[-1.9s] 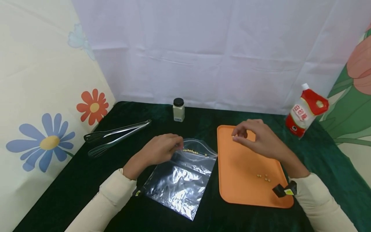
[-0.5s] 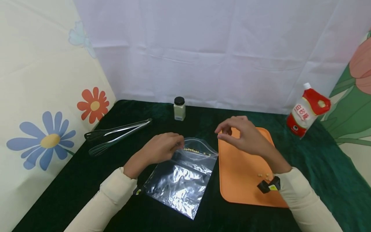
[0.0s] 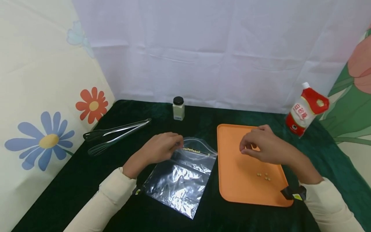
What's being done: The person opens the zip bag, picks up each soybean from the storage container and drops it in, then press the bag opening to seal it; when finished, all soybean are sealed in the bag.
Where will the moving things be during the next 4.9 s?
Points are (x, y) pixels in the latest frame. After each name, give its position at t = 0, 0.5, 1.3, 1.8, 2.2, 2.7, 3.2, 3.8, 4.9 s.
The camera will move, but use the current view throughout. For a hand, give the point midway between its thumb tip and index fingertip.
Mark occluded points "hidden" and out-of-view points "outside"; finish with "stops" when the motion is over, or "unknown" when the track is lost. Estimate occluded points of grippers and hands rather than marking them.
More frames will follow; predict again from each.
small yellow soybean: (258, 174) (258, 174) (251, 164) (236, 145) (222, 136) (214, 135) hidden hidden hidden
right hand: (229, 151) (245, 171) (237, 165) (224, 146) (211, 137) (202, 135) (205, 133) (224, 150) (245, 171)

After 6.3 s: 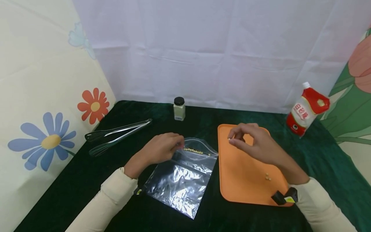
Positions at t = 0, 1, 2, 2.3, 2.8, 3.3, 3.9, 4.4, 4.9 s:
small yellow soybean: (230, 139) (214, 133) hidden hidden hidden hidden hidden hidden hidden
small yellow soybean: (267, 174) (267, 174) (267, 174) (267, 174) (265, 173) (261, 165) (237, 140) (222, 132) (210, 142)
right hand: (218, 140) (205, 134) (237, 157) (251, 168) (252, 171) (248, 164) (224, 141) (211, 134) (202, 135)

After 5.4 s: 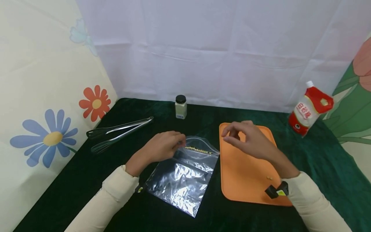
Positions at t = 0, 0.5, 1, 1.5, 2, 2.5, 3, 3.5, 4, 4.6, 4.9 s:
small yellow soybean: (268, 177) (268, 177) (266, 177) (259, 167) (238, 148) (217, 143) hidden hidden hidden hidden hidden
small yellow soybean: (271, 179) (271, 179) (271, 179) (271, 179) (271, 179) (271, 179) (271, 179) (271, 179) (271, 179) (279, 167) (278, 166)
right hand: (212, 138) (236, 161) (253, 174) (248, 166) (225, 148) (205, 144) (204, 141) (231, 145) (255, 158) (264, 164) (265, 164)

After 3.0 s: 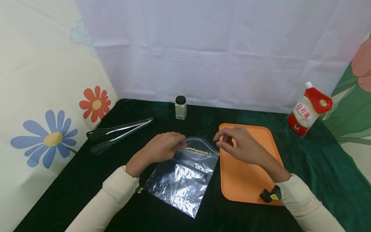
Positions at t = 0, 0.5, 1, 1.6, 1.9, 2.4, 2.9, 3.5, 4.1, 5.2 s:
clear plastic zip bag: (184, 176) (183, 176) (184, 176) (184, 176) (184, 176) (184, 176) (184, 177) (184, 176) (184, 176) (191, 172)
small yellow soybean: (273, 175) (273, 175) (273, 175) (279, 167) (277, 166) (250, 158) (218, 143) (209, 143) hidden hidden
right hand: (204, 142) (231, 146) (255, 159) (264, 164) (264, 165) (237, 156) (207, 143) (198, 143) (200, 154) (206, 140)

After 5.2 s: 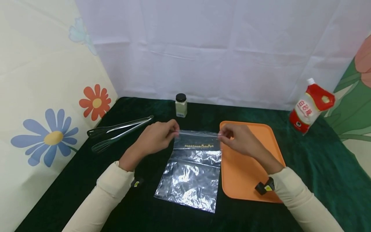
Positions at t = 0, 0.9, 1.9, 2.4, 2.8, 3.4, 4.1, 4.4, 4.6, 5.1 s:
right hand: (206, 137) (205, 140) (204, 140) (188, 137) (171, 136) (170, 136) (180, 138) (188, 137) (194, 138) (206, 138)

